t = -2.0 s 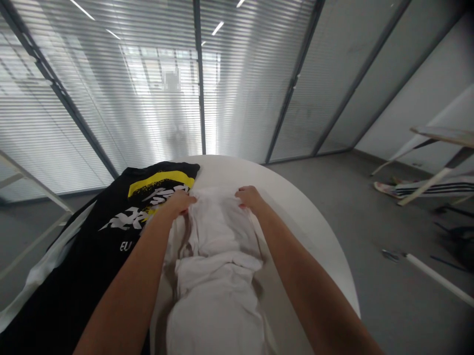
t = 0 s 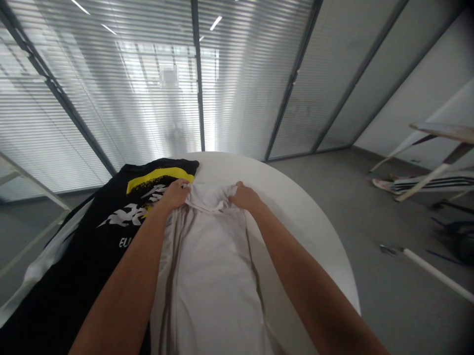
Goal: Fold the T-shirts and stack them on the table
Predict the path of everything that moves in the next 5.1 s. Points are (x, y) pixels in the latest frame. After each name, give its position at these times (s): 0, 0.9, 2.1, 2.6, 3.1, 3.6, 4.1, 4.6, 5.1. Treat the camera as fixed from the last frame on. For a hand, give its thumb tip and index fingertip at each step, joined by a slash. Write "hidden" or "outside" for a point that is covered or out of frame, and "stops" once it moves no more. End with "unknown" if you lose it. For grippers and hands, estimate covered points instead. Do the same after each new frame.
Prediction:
right hand: (230, 198)/(237, 188) (235, 206)/(224, 210) (230, 189)/(231, 188) (234, 178)/(235, 173) (239, 173)/(242, 170) (240, 177)/(241, 173) (248, 192)/(243, 189) (234, 195)/(232, 192) (232, 194)/(234, 194)

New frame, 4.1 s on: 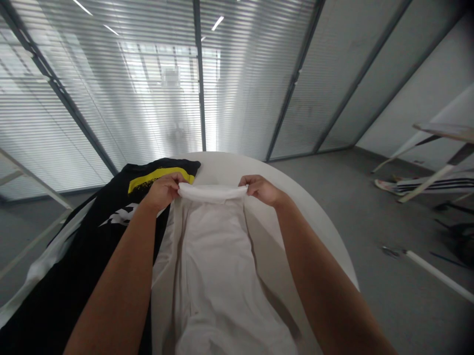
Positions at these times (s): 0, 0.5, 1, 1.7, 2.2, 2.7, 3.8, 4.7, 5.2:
white T-shirt: (220, 261) (219, 265) (220, 267) (223, 265) (222, 265) (222, 266) (217, 232) stops
left hand: (179, 187)/(180, 185) (193, 187)/(188, 192) (198, 196)/(196, 197) (213, 209)/(210, 189) (203, 191)/(201, 192) unknown
right hand: (250, 192)/(245, 189) (236, 195)/(234, 192) (233, 194)/(236, 194) (235, 211)/(231, 187) (240, 203)/(238, 194) (236, 199)/(235, 196) (242, 196)/(235, 193) (234, 203)/(229, 201) (241, 205)/(246, 209)

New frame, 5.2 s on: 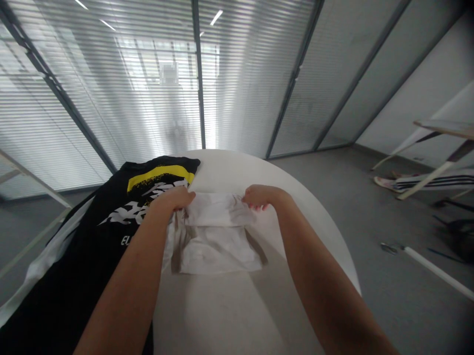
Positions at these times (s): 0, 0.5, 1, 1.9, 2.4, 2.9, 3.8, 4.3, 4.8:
white T-shirt: (218, 233) (219, 231) (223, 219) (225, 219) (225, 218) (225, 220) (217, 189) stops
left hand: (195, 195)/(188, 203) (196, 196)/(190, 198) (190, 184)/(191, 189) (205, 236)/(196, 232) (202, 240)/(193, 231) (206, 198)/(194, 205) (197, 183)/(190, 174) (196, 202)/(184, 200) (191, 208)/(194, 209)
right hand: (242, 203)/(246, 207) (242, 193)/(245, 197) (246, 185)/(245, 186) (236, 188)/(241, 184) (237, 191)/(241, 185) (238, 193)/(241, 193) (239, 174)/(244, 171) (235, 176)/(240, 173) (234, 176)/(240, 173)

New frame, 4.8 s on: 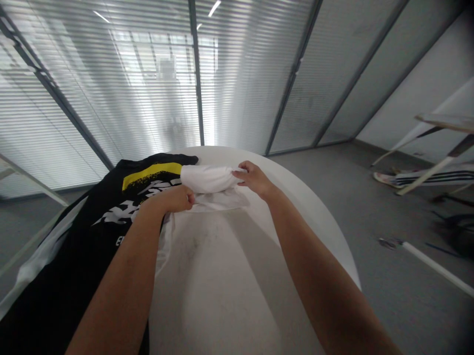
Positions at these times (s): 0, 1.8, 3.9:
white T-shirt: (213, 187) (213, 201) (216, 194)
left hand: (188, 206)/(191, 207) (197, 186)/(184, 186) unknown
right hand: (232, 173)/(238, 170) (229, 191)/(236, 186) (240, 186)/(238, 184)

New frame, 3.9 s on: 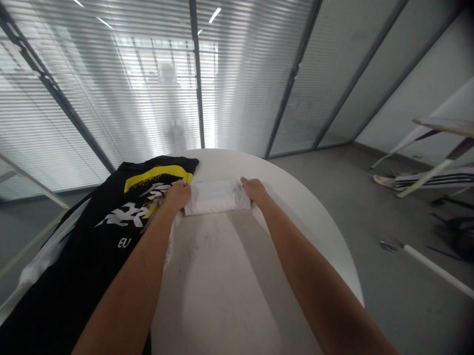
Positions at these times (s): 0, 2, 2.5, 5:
white T-shirt: (216, 197) (217, 203) (224, 206) (304, 203)
right hand: (240, 189)/(239, 187) (240, 187)/(240, 190) (225, 185)/(222, 182) (251, 189)/(250, 180)

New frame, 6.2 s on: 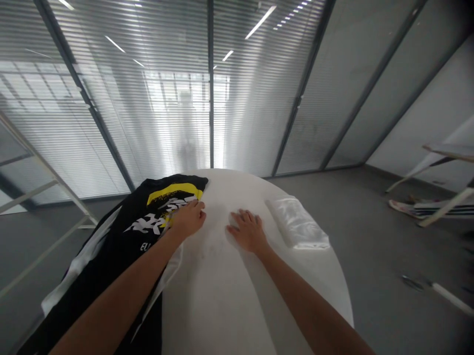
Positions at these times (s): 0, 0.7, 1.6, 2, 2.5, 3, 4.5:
black T-shirt with yellow print: (133, 245) (135, 257) (125, 247) (136, 254) (173, 254) (185, 289) (203, 263)
left hand: (200, 210)/(202, 208) (158, 207)/(153, 214) (171, 238)/(174, 234) (193, 248)/(201, 229) (152, 279)/(154, 283) unknown
right hand: (229, 227)/(233, 214) (230, 227)/(233, 215) (237, 224)/(230, 220) (199, 236)/(191, 235) (244, 217)/(241, 215) (277, 257)/(278, 267) (279, 189)/(279, 189)

